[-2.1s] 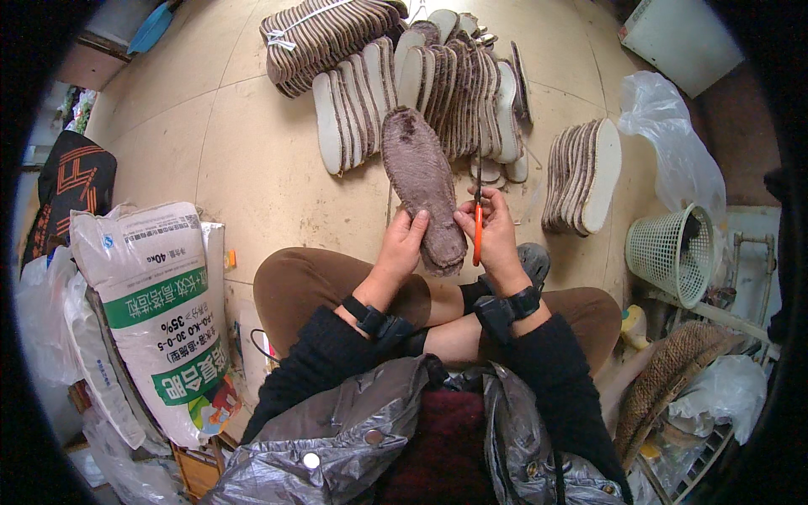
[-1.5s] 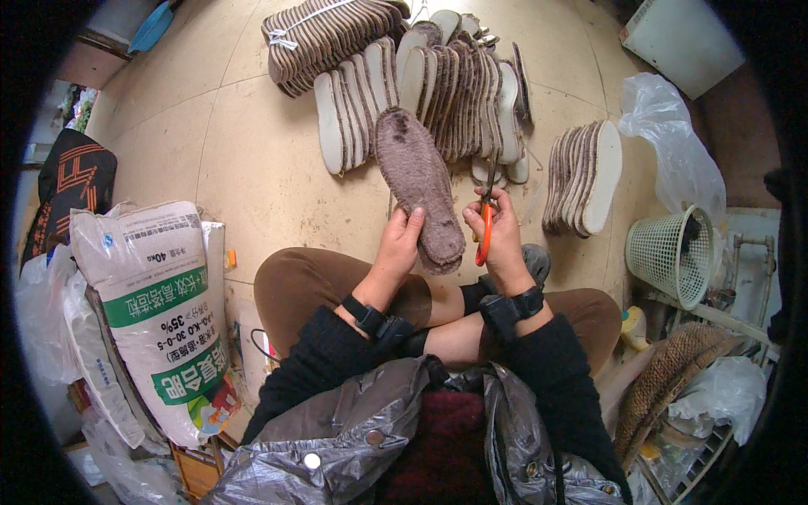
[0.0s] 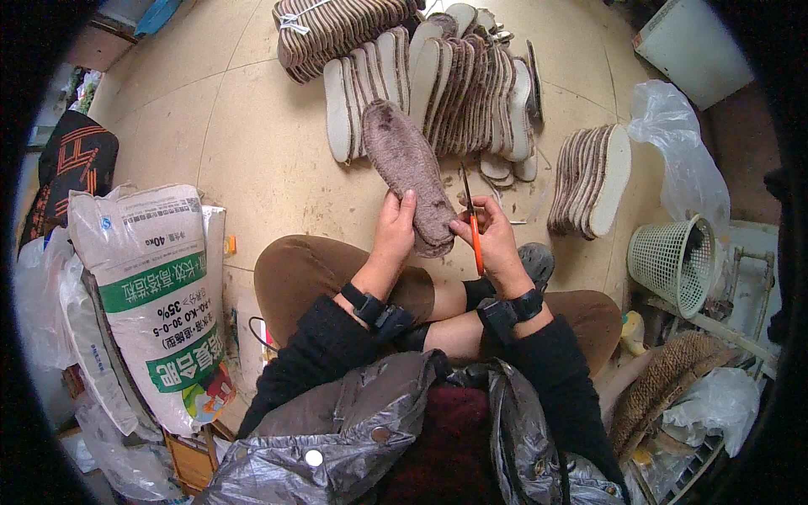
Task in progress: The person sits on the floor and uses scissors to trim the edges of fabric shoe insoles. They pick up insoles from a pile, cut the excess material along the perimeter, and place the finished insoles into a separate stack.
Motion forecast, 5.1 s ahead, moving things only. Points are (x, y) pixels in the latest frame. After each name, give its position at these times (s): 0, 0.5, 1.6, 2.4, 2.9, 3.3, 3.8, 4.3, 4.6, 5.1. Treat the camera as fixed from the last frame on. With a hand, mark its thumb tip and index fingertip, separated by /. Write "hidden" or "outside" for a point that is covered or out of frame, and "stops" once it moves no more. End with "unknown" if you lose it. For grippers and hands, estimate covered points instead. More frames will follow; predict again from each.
orange and yellow scissors: (473, 222) (501, 207) (451, 226) (462, 235) (466, 233) stops
brown furry insole: (410, 177) (453, 158) (411, 167) (430, 178) (484, 190) (481, 196) (478, 193) (465, 190) (430, 203) (424, 206)
brown furry insole: hidden (443, 257) (385, 160) (396, 153) (436, 189) (433, 187) (433, 186) (479, 183) (419, 199) (407, 200)
left hand: (411, 190)/(420, 181) (459, 230)/(449, 225) (416, 191)/(417, 197) (420, 199)/(410, 204) (438, 214)/(431, 176) (426, 202)/(413, 171) (425, 201)/(418, 174) (449, 219)/(440, 180) (443, 207)/(393, 159) (439, 208)/(400, 164)
right hand: (451, 223)/(464, 204) (480, 205)/(492, 189) (452, 241)/(448, 211) (468, 236)/(475, 217) (483, 198)/(458, 196) (486, 199)/(457, 206) (479, 199)/(456, 200) (454, 222)/(454, 194) (436, 250)/(436, 205) (434, 240)/(436, 200)

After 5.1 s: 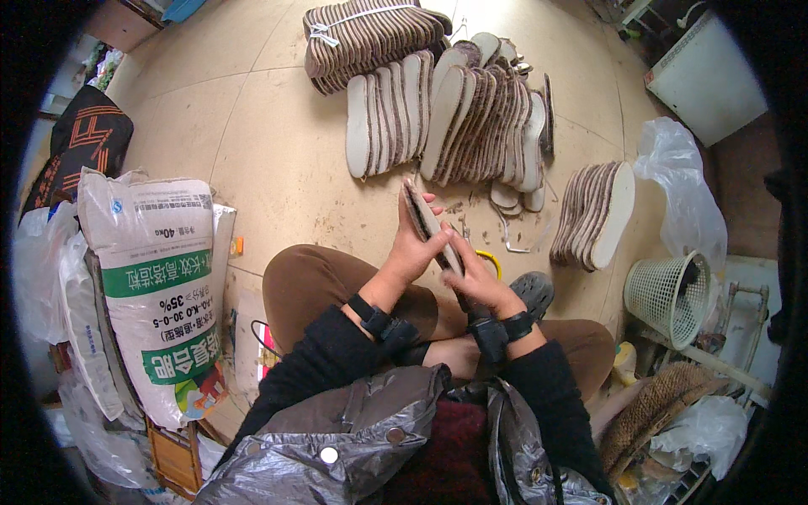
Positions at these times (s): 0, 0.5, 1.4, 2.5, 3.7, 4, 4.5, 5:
brown furry insole: (436, 229) (520, 190) (613, 215) (603, 221) (643, 258) (654, 263) (658, 265) (661, 268)
small stack of insoles: (592, 215) (592, 215) (592, 215) (588, 213) (626, 252) (631, 255) (632, 259) (636, 263)
left hand: (451, 232)/(416, 185) (424, 216)/(405, 178) (441, 223)/(424, 187) (582, 226)/(558, 216) (619, 272)/(602, 260) (616, 290)/(608, 273) (568, 226)/(561, 215) (370, 153)/(344, 138)
right hand: (443, 262)/(447, 223) (539, 224)/(536, 212) (616, 227)/(618, 230) (607, 221)/(584, 227) (639, 266)/(656, 263) (649, 283)/(655, 281) (655, 266)/(663, 269) (548, 230)/(560, 207)

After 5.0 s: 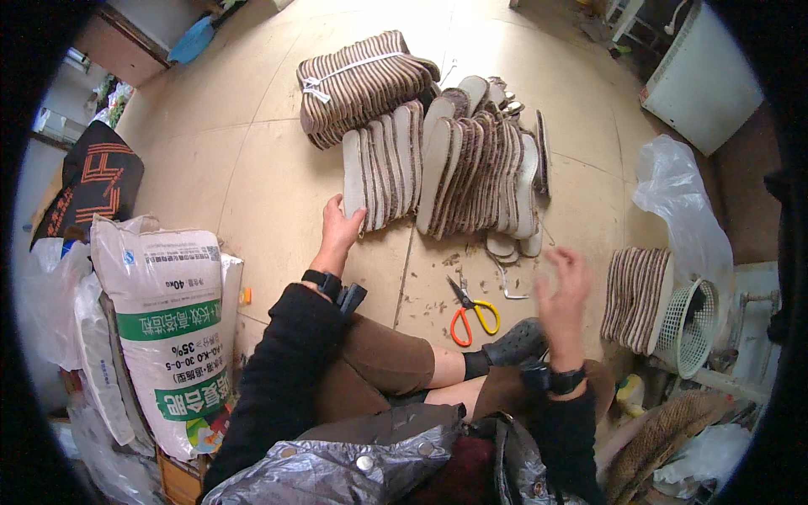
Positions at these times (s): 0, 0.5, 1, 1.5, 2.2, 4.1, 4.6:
brown furry insole: (664, 300) (664, 300) (664, 300) (660, 293) (612, 292) hidden hidden
small stack of insoles: (638, 298) (638, 298) (638, 298) (629, 291) (603, 293) (580, 268) (641, 224)
left hand: (367, 208)/(342, 193) (456, 210)/(423, 167) (476, 230)/(455, 186) (531, 326)/(538, 290) (597, 313)/(593, 283) (578, 291)/(554, 253) (623, 288)/(612, 219)
right hand: (541, 280)/(552, 256) (476, 298)/(482, 277) (585, 250)/(592, 241) (659, 307)/(666, 304) (607, 302)/(629, 296) (599, 281)/(615, 279) (658, 283)/(661, 247)

